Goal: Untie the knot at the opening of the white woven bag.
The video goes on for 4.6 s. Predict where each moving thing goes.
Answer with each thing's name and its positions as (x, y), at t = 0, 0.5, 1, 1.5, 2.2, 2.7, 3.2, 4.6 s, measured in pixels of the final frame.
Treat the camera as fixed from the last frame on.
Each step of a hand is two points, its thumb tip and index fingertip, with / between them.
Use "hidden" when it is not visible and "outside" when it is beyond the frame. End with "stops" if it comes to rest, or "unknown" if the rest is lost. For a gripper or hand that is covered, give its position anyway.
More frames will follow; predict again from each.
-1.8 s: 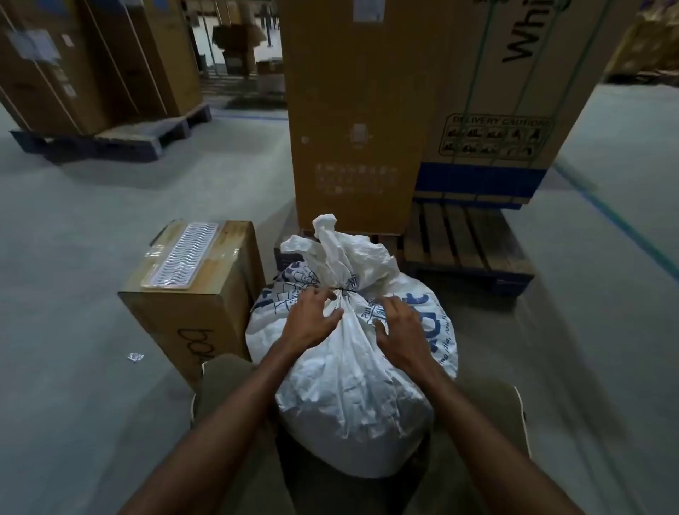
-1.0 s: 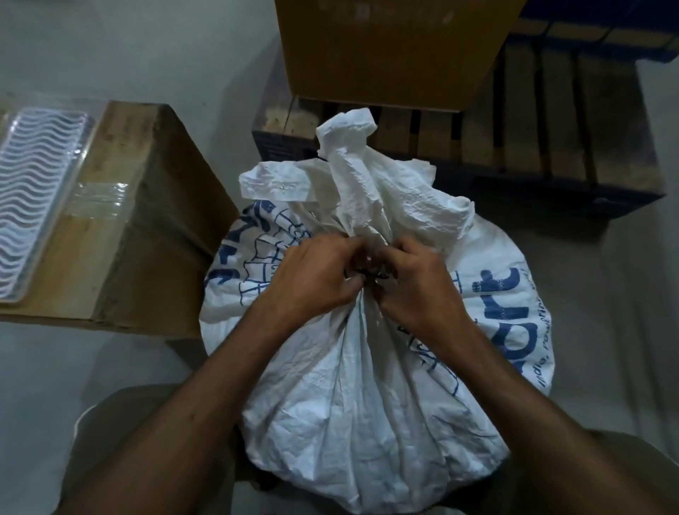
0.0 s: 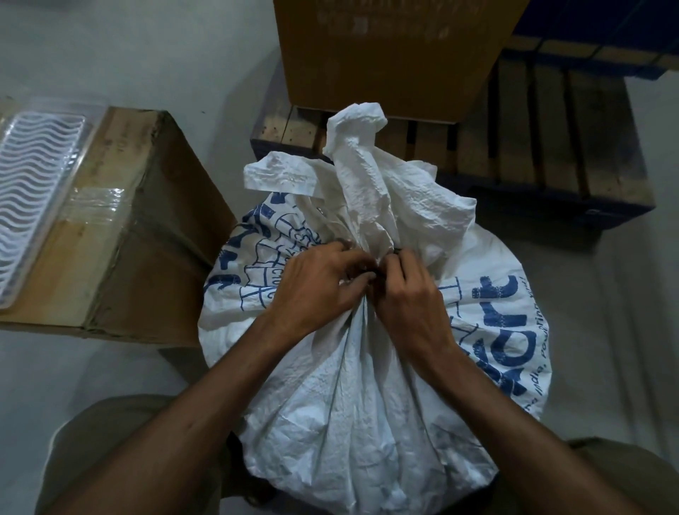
white woven bag with blue print: (371, 324) (371, 323) (369, 326) (370, 328) (370, 332) (370, 329) (371, 326) (384, 313)
black zip tie: (377, 272) (378, 278) (363, 278) (359, 277) (365, 284) (366, 286) (377, 280) (373, 439)
left hand: (375, 274)/(377, 261) (358, 279)/(371, 271) (345, 270)/(344, 272) (326, 267)/(349, 267) (364, 289)/(374, 273) (363, 287)/(357, 281) (362, 284)/(335, 286) (332, 491)/(340, 484)
right hand: (380, 276)/(388, 266) (391, 281)/(396, 245) (371, 284)/(375, 276) (374, 282)/(378, 276) (369, 291)/(373, 277) (388, 291)/(379, 280) (397, 285)/(388, 276) (426, 430)/(416, 427)

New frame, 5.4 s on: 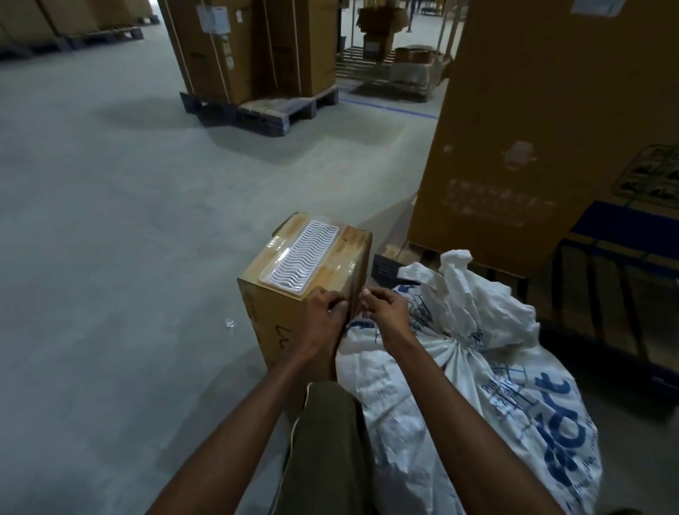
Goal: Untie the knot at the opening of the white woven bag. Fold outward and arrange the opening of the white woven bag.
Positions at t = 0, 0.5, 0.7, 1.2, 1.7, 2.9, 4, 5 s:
white woven bag with blue print: (472, 388) (472, 388) (472, 388) (472, 388) (472, 388) (449, 407) stops
black zip tie: (352, 301) (309, 247) (312, 236) (310, 255) stops
left hand: (345, 300)/(348, 296) (307, 252)/(309, 252) (307, 254)/(307, 255) (360, 297)/(359, 292) (430, 378)/(427, 365) (435, 358)/(427, 355) (432, 381)/(428, 352) (475, 353)/(463, 323)
right hand: (365, 294)/(362, 294) (336, 272)/(335, 266) (333, 276)/(333, 271) (373, 302)/(371, 295) (458, 383)/(457, 374) (508, 391)/(511, 386) (472, 387)/(495, 368) (540, 393)/(544, 400)

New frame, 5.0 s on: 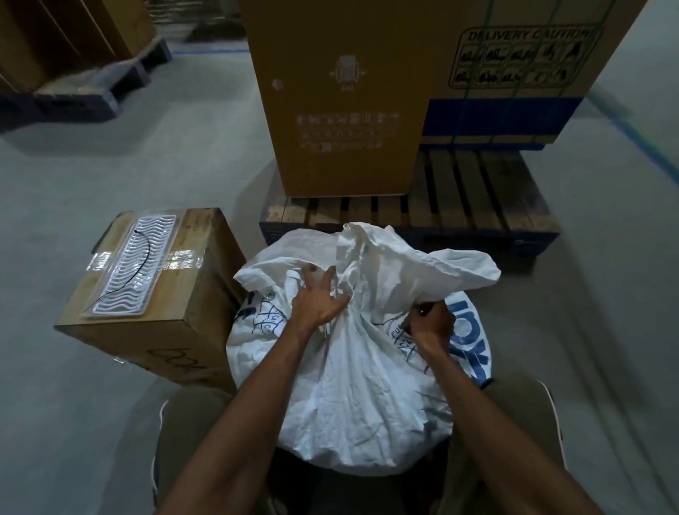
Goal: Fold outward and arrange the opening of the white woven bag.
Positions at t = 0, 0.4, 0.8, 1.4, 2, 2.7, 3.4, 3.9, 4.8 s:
white woven bag with blue print: (361, 345) (355, 350) (353, 359) (355, 366) (358, 375) (354, 346) (357, 349) (355, 344) (359, 353)
left hand: (349, 294)/(334, 268) (355, 307)/(346, 289) (358, 314)/(348, 293) (328, 398)/(327, 350) (319, 430)/(288, 361) (319, 349)/(314, 326) (314, 323)/(305, 288) (331, 309)/(325, 308) (328, 309)/(317, 276)
right hand: (414, 304)/(421, 308) (386, 325)/(387, 336) (368, 336)/(364, 313) (373, 379)/(368, 339) (397, 442)/(381, 401) (356, 373)/(349, 325) (354, 349)/(355, 338) (348, 331)/(353, 311) (348, 269)/(366, 227)

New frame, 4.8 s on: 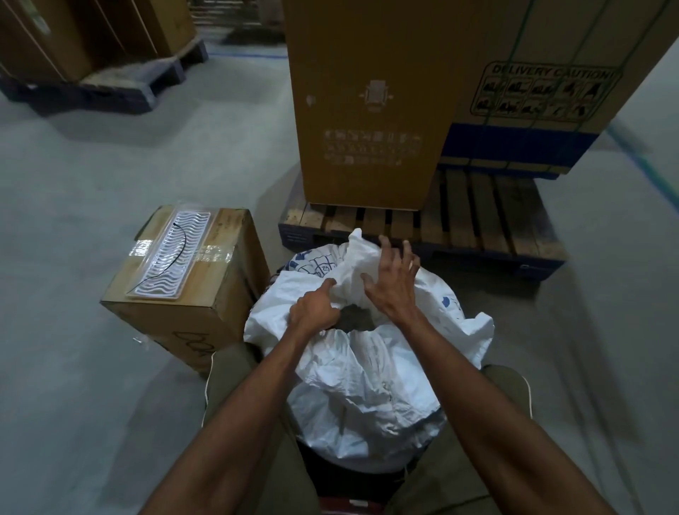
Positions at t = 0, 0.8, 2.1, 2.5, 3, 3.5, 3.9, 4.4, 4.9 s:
white woven bag with blue print: (363, 356) (375, 351) (368, 325) (364, 332) (362, 340) (363, 346) (354, 352) (359, 360) (355, 361)
left hand: (341, 311)/(334, 281) (354, 255)/(342, 226) (342, 195)/(336, 195) (337, 206)/(333, 207) (363, 215)/(347, 213) (340, 237)/(335, 254) (366, 256)/(358, 243) (361, 259)/(344, 269) (355, 262)/(355, 275)
right hand: (363, 277)/(383, 241) (378, 252)/(383, 241) (399, 214)/(417, 197) (376, 213)/(376, 217) (387, 221)/(385, 231) (364, 247)/(368, 235) (363, 238)/(369, 256) (385, 258)/(384, 262) (365, 263)/(373, 272)

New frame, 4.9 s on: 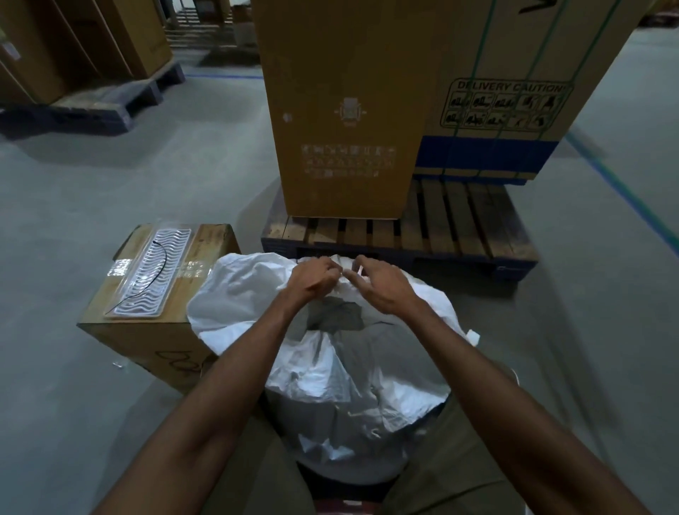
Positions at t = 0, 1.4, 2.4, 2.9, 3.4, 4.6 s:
white woven bag with blue print: (342, 366) (349, 365) (350, 377) (352, 392) (349, 382) (361, 356)
left hand: (337, 269)/(338, 283) (347, 264)/(346, 277) (387, 285)/(380, 285) (388, 297)/(389, 285) (394, 286)/(389, 290) (438, 271)/(406, 271)
right hand: (346, 269)/(355, 278) (364, 270)/(376, 271) (398, 266)/(381, 291) (410, 289)/(405, 317) (418, 292)/(422, 314) (449, 253)/(421, 276)

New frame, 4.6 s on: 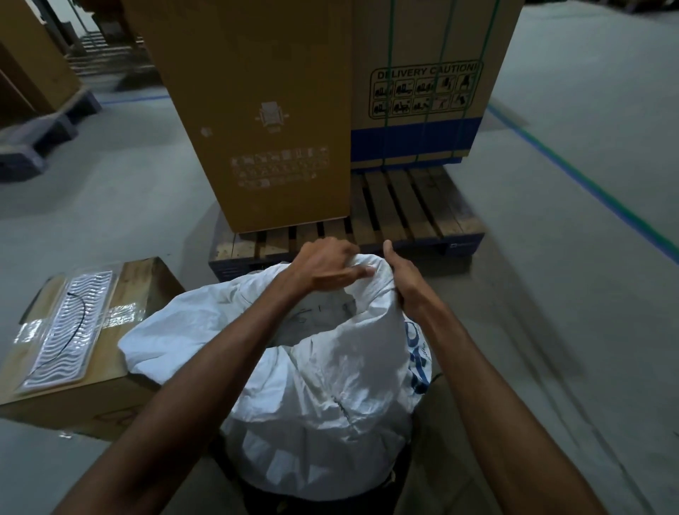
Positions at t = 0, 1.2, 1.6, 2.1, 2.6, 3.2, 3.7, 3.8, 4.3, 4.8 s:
white woven bag with blue print: (313, 372) (302, 401) (294, 415) (295, 415) (298, 408) (298, 412) (296, 403) (296, 406) (296, 397) (302, 402)
left hand: (375, 266)/(344, 272) (331, 356)/(343, 352) (326, 401)/(318, 349) (308, 388)/(315, 380) (259, 386)/(252, 393) (235, 369)/(253, 358) (228, 361)/(247, 366) (226, 366)/(247, 358) (212, 364)/(194, 374) (212, 386)/(232, 381)
right hand: (384, 245)/(362, 273) (362, 311)/(353, 324) (371, 348)/(350, 334) (340, 401)/(333, 343) (352, 381)/(333, 367) (296, 403)/(295, 373) (288, 410)/(282, 393) (257, 441)/(280, 387) (284, 425)/(268, 413) (241, 461)/(241, 420)

